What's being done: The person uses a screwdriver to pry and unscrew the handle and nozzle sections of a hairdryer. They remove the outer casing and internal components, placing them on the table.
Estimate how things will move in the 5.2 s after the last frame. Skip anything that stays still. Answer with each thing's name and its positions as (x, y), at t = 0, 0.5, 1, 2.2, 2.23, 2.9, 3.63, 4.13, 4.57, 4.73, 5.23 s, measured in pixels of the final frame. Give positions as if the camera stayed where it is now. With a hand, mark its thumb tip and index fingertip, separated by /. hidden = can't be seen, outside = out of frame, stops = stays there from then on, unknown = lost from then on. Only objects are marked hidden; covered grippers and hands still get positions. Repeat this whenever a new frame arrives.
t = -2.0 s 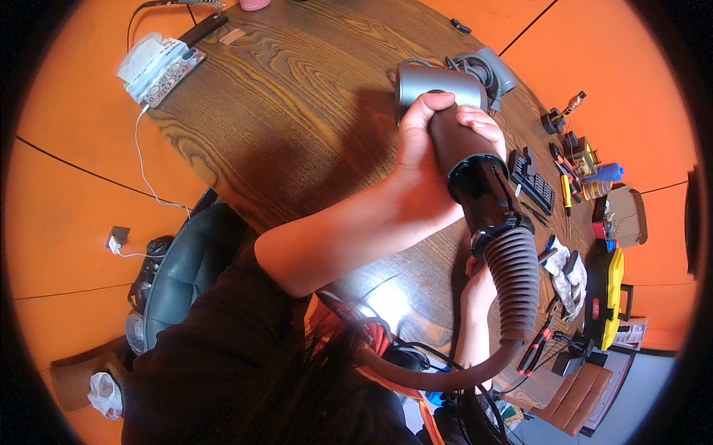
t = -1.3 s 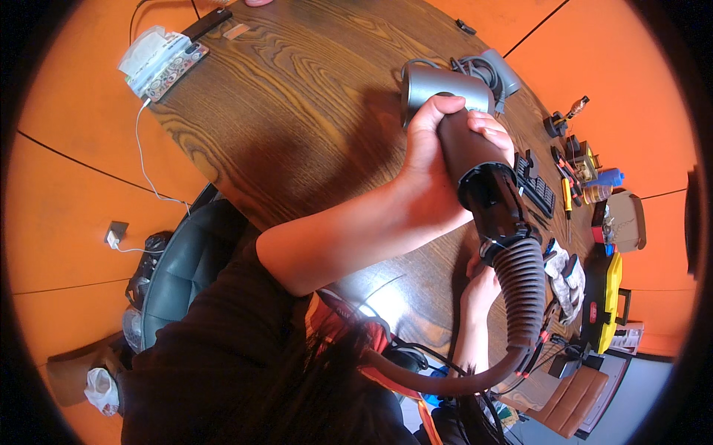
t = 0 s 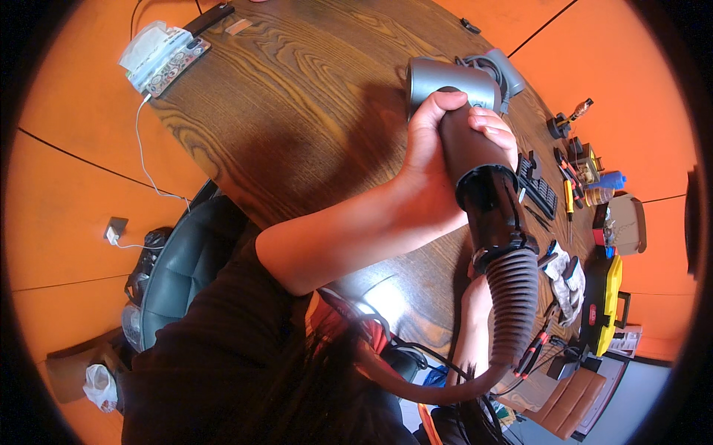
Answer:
gray hair dryer with open handle end: (469, 142) (468, 142) (469, 142) (472, 145) (472, 145) (507, 70) (491, 70) (486, 92) (493, 99) (494, 99) (513, 138)
red-handled flathead screwdriver: hidden hidden hidden hidden hidden hidden (496, 233) (496, 235) (498, 234) (497, 234) (529, 236)
left hand: (449, 87)/(462, 107) (451, 87)/(461, 107) (451, 88)/(461, 110) (454, 88)/(461, 112) (453, 88)/(461, 112) outside/(491, 28) (465, 27)/(508, 57) (476, 47)/(511, 82) (491, 57)/(515, 85) (491, 58)/(515, 85) (524, 86)/(531, 104)
right hand: (499, 245)/(493, 234) (503, 245)/(497, 233) (502, 245)/(495, 233) (498, 243)/(492, 232) (498, 243)/(492, 232) (491, 242)/(486, 232) (489, 244)/(486, 235) (490, 245)/(487, 234) (491, 245)/(488, 235) (491, 245)/(488, 233) (528, 250)/(511, 236)

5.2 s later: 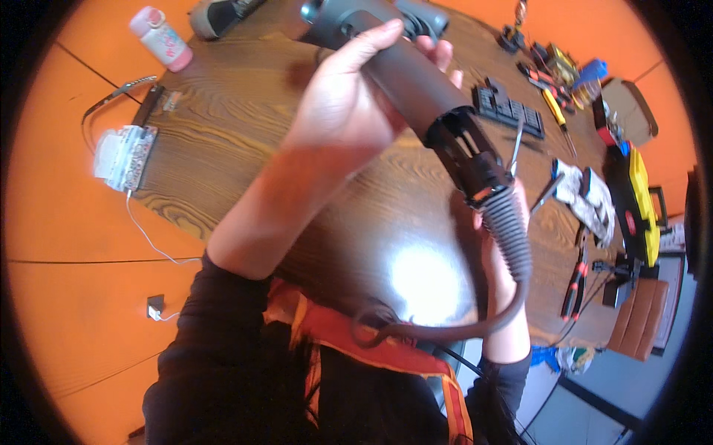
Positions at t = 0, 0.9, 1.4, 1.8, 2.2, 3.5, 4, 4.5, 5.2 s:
gray hair dryer with open handle end: (410, 80) (371, 143) (404, 149) (386, 137) (383, 141) (394, 163) stops
red-handled flathead screwdriver: (513, 169) (472, 203) (486, 206) (473, 223) (465, 259) (438, 283) (434, 291) (438, 286) (436, 284)
left hand: (384, 22)/(413, 33) (390, 143)/(410, 146) (412, 151)/(426, 149) (395, 138)/(397, 150) (404, 141)/(398, 139) (422, 174)/(418, 175) stops
right hand: (517, 186)/(493, 177) (441, 249)/(456, 219) (491, 220)/(467, 212) (472, 237)/(467, 214) (472, 267)/(466, 239) (442, 309)/(441, 282) (438, 315)/(437, 290) (438, 315)/(440, 287) (436, 313)/(437, 284)

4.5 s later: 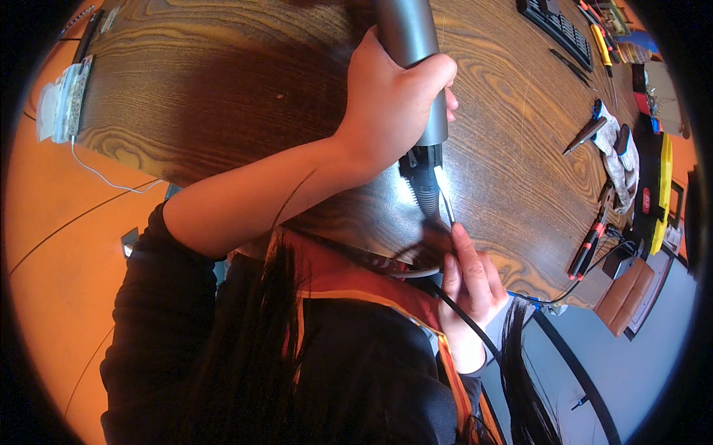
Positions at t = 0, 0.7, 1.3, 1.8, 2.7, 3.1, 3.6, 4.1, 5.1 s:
red-handled flathead screwdriver: (452, 220) (450, 218) (451, 206) stops
right hand: (447, 256)/(457, 225) (445, 254)/(453, 221) (448, 245)/(457, 211) (456, 240)/(462, 209) (444, 243)/(453, 211) (444, 245)/(454, 210) (446, 250)/(451, 218) (443, 247)/(452, 213) (449, 244)/(456, 209)

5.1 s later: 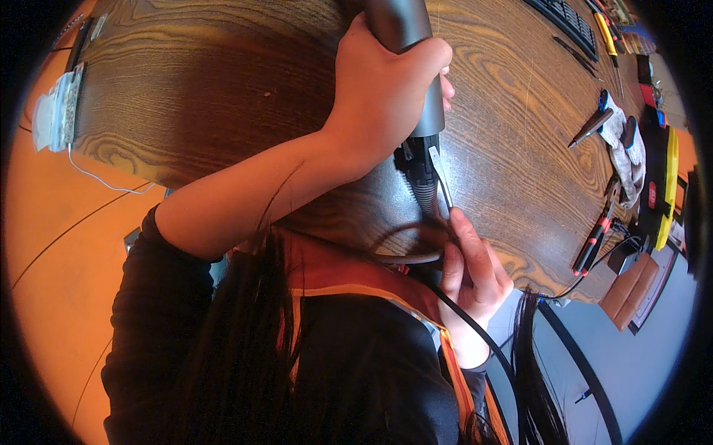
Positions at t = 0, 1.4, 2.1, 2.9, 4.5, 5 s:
gray hair dryer with open handle end: (403, 33) (404, 31) (402, 24) outside (520, 117) (512, 122)
red-handled flathead screwdriver: (450, 206) (452, 213) (468, 213) outside (535, 244) (527, 243)
left hand: (447, 50)/(436, 57) (448, 43)/(433, 43) (445, 38)/(432, 44) outside outside unknown
right hand: (451, 242)/(457, 207) (451, 248)/(459, 210) (468, 225)/(474, 192) outside (478, 274)/(496, 260) (463, 272)/(487, 258)

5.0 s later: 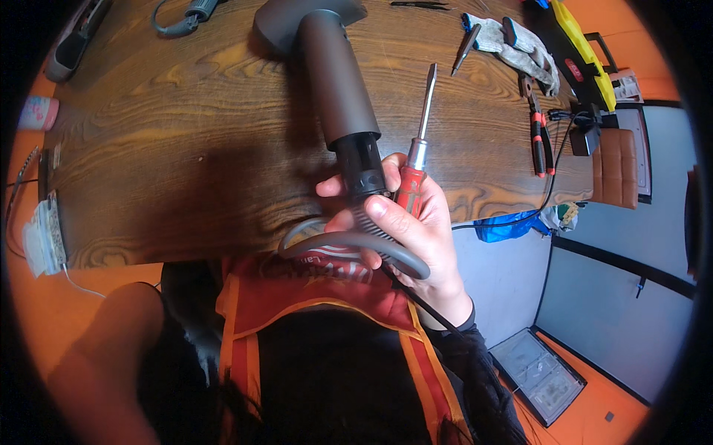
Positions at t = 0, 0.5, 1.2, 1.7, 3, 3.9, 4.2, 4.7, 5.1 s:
gray hair dryer with open handle end: (336, 80) (337, 78) (318, 26) (330, 0) (327, 37) (316, 48) stops
red-handled flathead screwdriver: (418, 154) (419, 154) (448, 84) (507, 66) (559, 81) (494, 35) (503, 80) (485, 72) (472, 71)
right hand: (373, 205)/(397, 188) (378, 207)/(399, 190) (408, 135)/(434, 115) (489, 71)/(490, 62) (551, 90)/(563, 85) (519, 43)/(530, 23) (531, 76)/(572, 67) (486, 67)/(566, 68) (459, 75)/(560, 69)

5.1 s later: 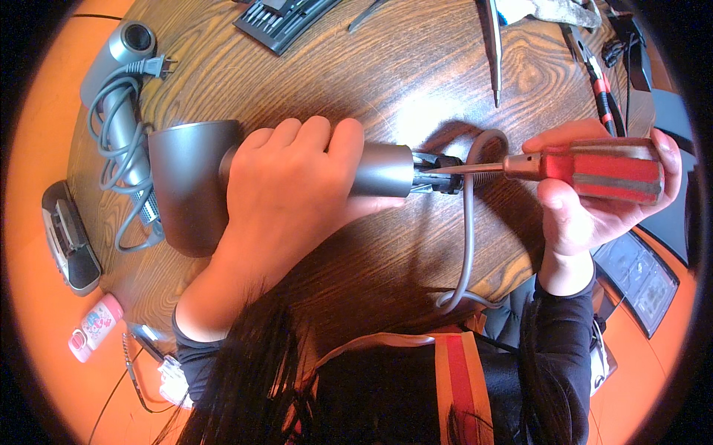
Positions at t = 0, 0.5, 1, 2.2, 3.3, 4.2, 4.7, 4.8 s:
gray hair dryer with open handle end: (301, 172) (302, 172) (303, 168) (303, 155) (294, 154) (288, 148) stops
red-handled flathead screwdriver: (540, 167) (533, 175) (522, 227) (496, 215) (507, 158) (576, 167) (517, 154) (516, 153)
left hand: (375, 192)/(336, 155) (375, 192)/(338, 154) (375, 189)/(342, 151) (379, 178)/(338, 143) (377, 171)/(330, 140) (370, 161)/(320, 131) stops
right hand: (523, 194)/(664, 125) (507, 208)/(673, 146) (494, 302)/(533, 208) (550, 243)/(534, 239) (514, 177)/(527, 151) (576, 173)/(587, 147) (520, 168)/(545, 179) (517, 165)/(539, 175)

